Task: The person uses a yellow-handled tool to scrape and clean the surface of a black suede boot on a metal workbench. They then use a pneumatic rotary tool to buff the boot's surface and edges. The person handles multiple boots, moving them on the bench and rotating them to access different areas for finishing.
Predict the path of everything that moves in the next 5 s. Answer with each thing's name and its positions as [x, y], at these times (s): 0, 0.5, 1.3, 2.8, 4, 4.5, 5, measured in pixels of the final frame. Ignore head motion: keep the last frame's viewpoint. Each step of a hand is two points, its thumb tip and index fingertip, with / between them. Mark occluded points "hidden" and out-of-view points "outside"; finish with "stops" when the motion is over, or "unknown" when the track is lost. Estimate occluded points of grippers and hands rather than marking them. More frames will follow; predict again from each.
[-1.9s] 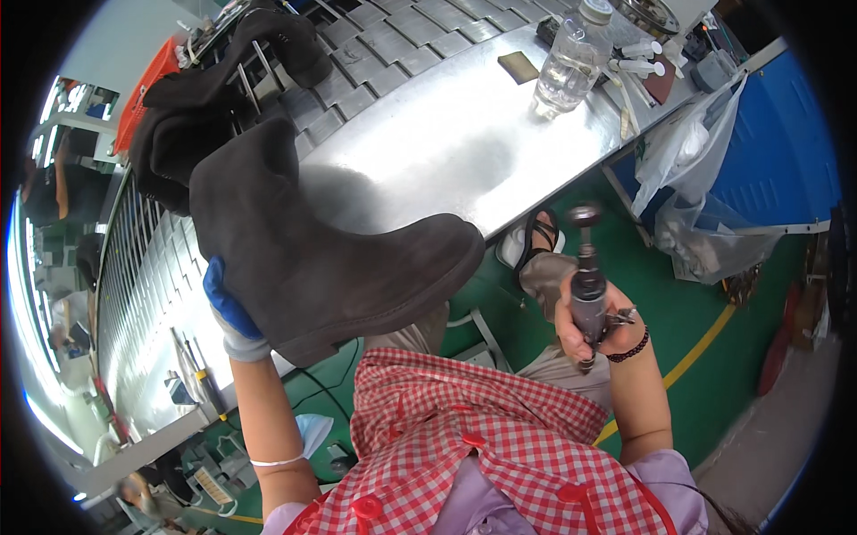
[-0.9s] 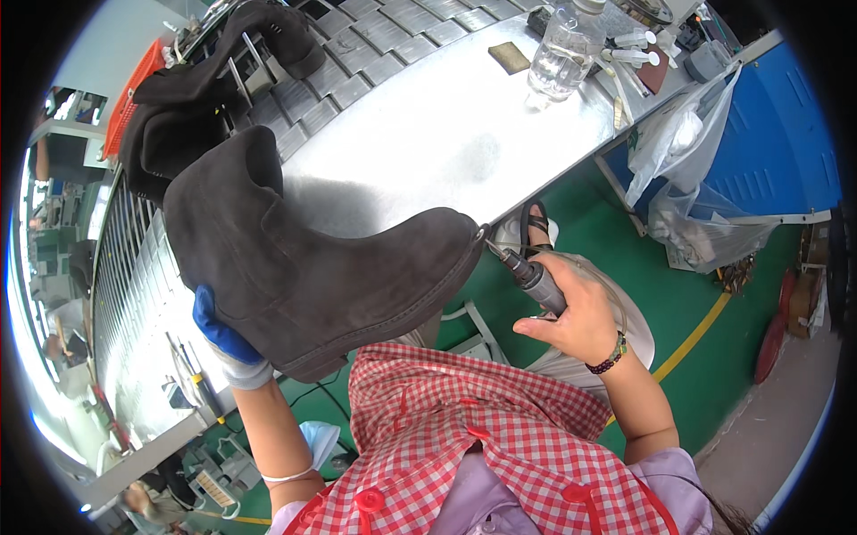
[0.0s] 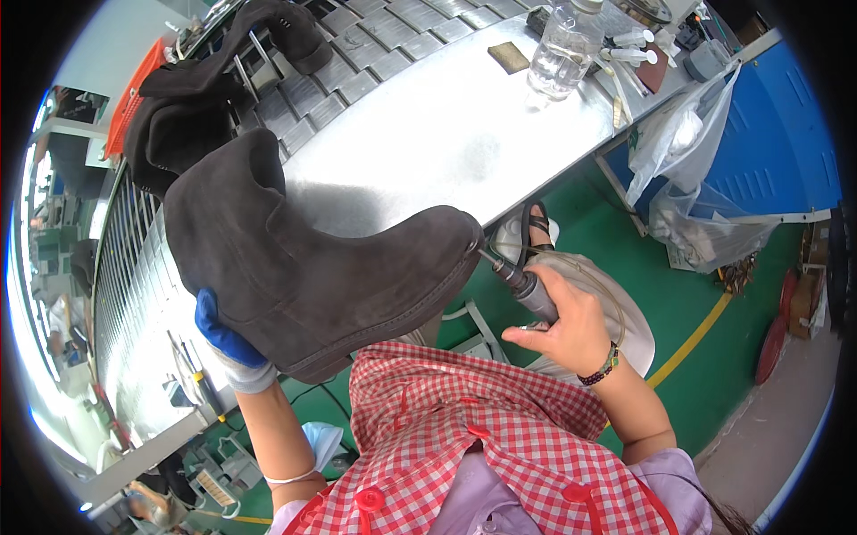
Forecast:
pneumatic rotary tool: [530, 293] [526, 296] [513, 309] [492, 326] [476, 339] [472, 340] [466, 342]
right hand: [502, 335]/[532, 270] [495, 338]/[526, 275] [485, 345]/[519, 284] [463, 367]/[500, 303] [446, 378]/[483, 316] [442, 379]/[480, 318] [437, 383]/[475, 320]

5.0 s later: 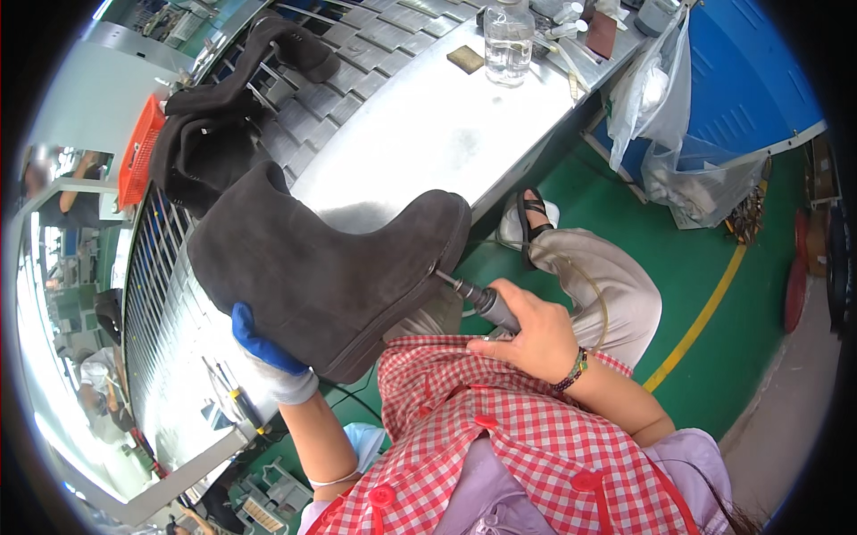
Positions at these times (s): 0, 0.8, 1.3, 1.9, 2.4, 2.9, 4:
black suede boot: [321, 278] [319, 281] [296, 257] [297, 252] [289, 265] [249, 307] hidden
pneumatic rotary tool: [493, 308] [490, 311] [459, 131] [449, 137] stops
left hand: [239, 306]/[248, 270] [236, 303]/[245, 266] [216, 280]/[231, 253] [219, 278]/[236, 250] [217, 296]/[228, 268] [186, 284]/[206, 244] [331, 26]/[347, 29]
right hand: [471, 348]/[496, 282] [466, 348]/[491, 276] [450, 163]/[475, 111] [425, 224]/[419, 185] [427, 241]/[425, 200] [465, 258]/[464, 221] [469, 265]/[464, 261]

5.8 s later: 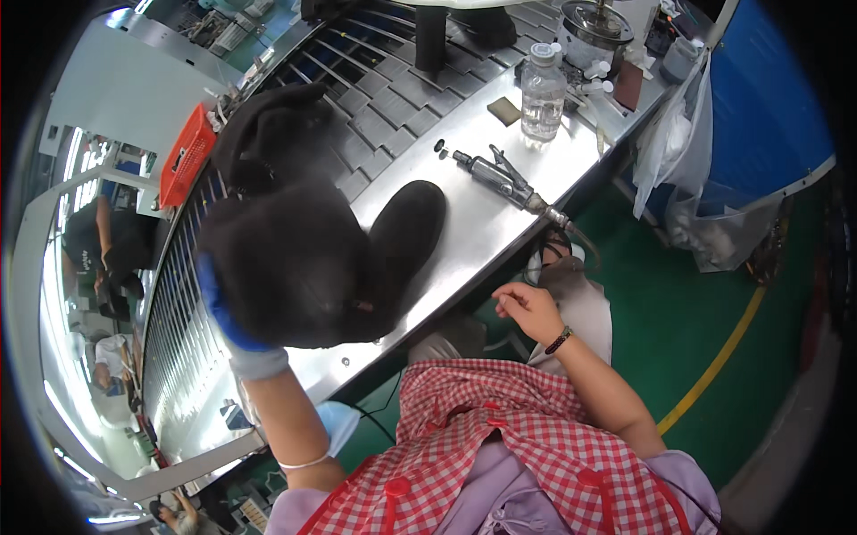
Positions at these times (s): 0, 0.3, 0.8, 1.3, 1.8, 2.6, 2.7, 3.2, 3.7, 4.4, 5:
pneumatic rotary tool: [502, 181] [502, 181] [502, 181] [502, 181] [502, 181] [502, 181] [502, 181] [502, 181] [502, 181] [502, 272] [458, 385]
tall black suede boot: [321, 261] [335, 262] [316, 250] [309, 248] [318, 249] [328, 277] [326, 281] [321, 282] [311, 287] [301, 308] [299, 306]
left hand: [218, 268]/[224, 231] [309, 331]/[298, 301] [244, 262]/[260, 240] [246, 264]/[259, 241] [248, 266]/[261, 251] [258, 270]/[258, 244] [248, 286]/[252, 254] [271, 254]/[279, 229] [265, 262]/[259, 233] [274, 290]/[267, 270] [278, 283]/[270, 267]
right hand: [500, 300]/[494, 298] [482, 314]/[476, 312] [453, 242]/[460, 200] [410, 219]/[425, 180] [417, 267]/[445, 193] [433, 349]/[464, 283] [435, 349]/[466, 286] [417, 404]/[429, 331] [479, 257]/[484, 211] [497, 305]/[488, 269] [459, 435]/[452, 367]

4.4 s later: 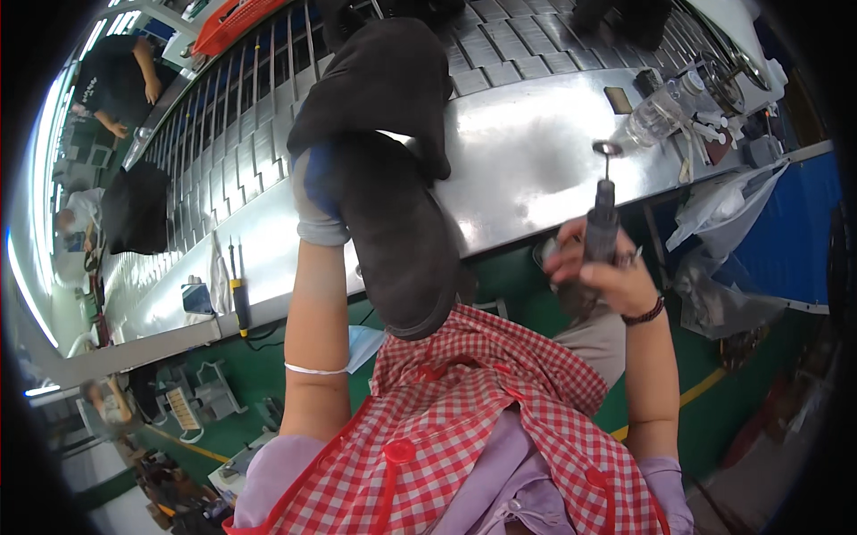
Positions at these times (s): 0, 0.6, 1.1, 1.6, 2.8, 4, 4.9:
pneumatic rotary tool: [601, 237] [524, 329] [513, 328] [509, 342] [551, 332] [553, 336] [604, 288]
tall black suede boot: [375, 181] [371, 176] [378, 179] [381, 179] [415, 181] [408, 184] [495, 143]
left hand: [335, 151]/[337, 127] [342, 145]/[340, 124] [335, 149]/[339, 115] [313, 148]/[340, 118] [352, 134]/[344, 94] [346, 138]/[336, 98] [486, 103]/[434, 58]
right hand: [581, 264]/[578, 228] [501, 382]/[513, 308] [486, 375]/[507, 303] [481, 384]/[506, 317] [517, 363]/[555, 309] [517, 366]/[556, 312] [565, 307]/[606, 274]

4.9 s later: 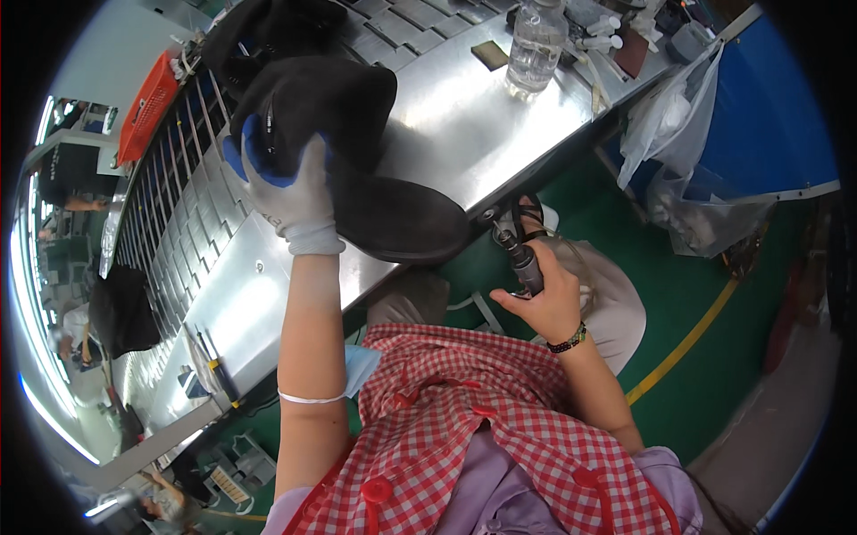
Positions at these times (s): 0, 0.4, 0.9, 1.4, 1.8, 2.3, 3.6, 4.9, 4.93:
pneumatic rotary tool: [524, 263] [507, 275] [501, 286] [489, 293] [499, 284] [492, 290] [475, 104] [476, 141] [476, 141]
tall black suede boot: [341, 167] [342, 174] [341, 174] [338, 176] [340, 174] [340, 173] [275, 227] [302, 288] [303, 289]
left hand: [314, 135]/[254, 119] [311, 143]/[257, 125] [305, 141]/[247, 133] [312, 145]/[253, 130] [309, 138]/[252, 126] [318, 143]/[252, 126] [206, 243]/[208, 209] [248, 295]/[268, 223] [249, 298]/[270, 224]
right hand: [490, 296]/[526, 246] [481, 301]/[515, 253] [473, 313]/[508, 264] [465, 320]/[497, 270] [468, 309]/[504, 263] [467, 312]/[500, 270] [447, 117]/[471, 73] [366, 186]/[356, 165] [368, 189]/[356, 168]

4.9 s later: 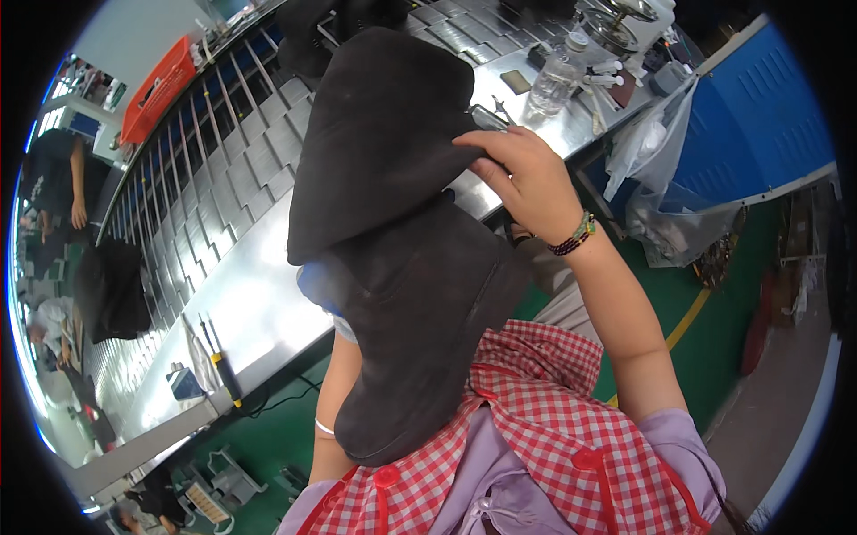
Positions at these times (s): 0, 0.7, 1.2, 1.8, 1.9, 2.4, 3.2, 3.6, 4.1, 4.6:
tall black suede boot: [402, 241] [494, 77] [431, 22] outside outside outside [387, 10] [386, 10] [378, 8] outside
tall black suede boot: [325, 24] [325, 24] [325, 24] [325, 24] [325, 24] [334, 10] [175, 76] [151, 172] [206, 208] [161, 168]
left hand: [345, 246]/[363, 184] [422, 244]/[449, 139] [277, 149]/[279, 123] [245, 86]/[249, 74] [255, 71]/[259, 59] [358, 11]/outside [142, 84]/[157, 60] [123, 178]/[132, 167] [192, 240]/[196, 233] [240, 161]/[263, 143]

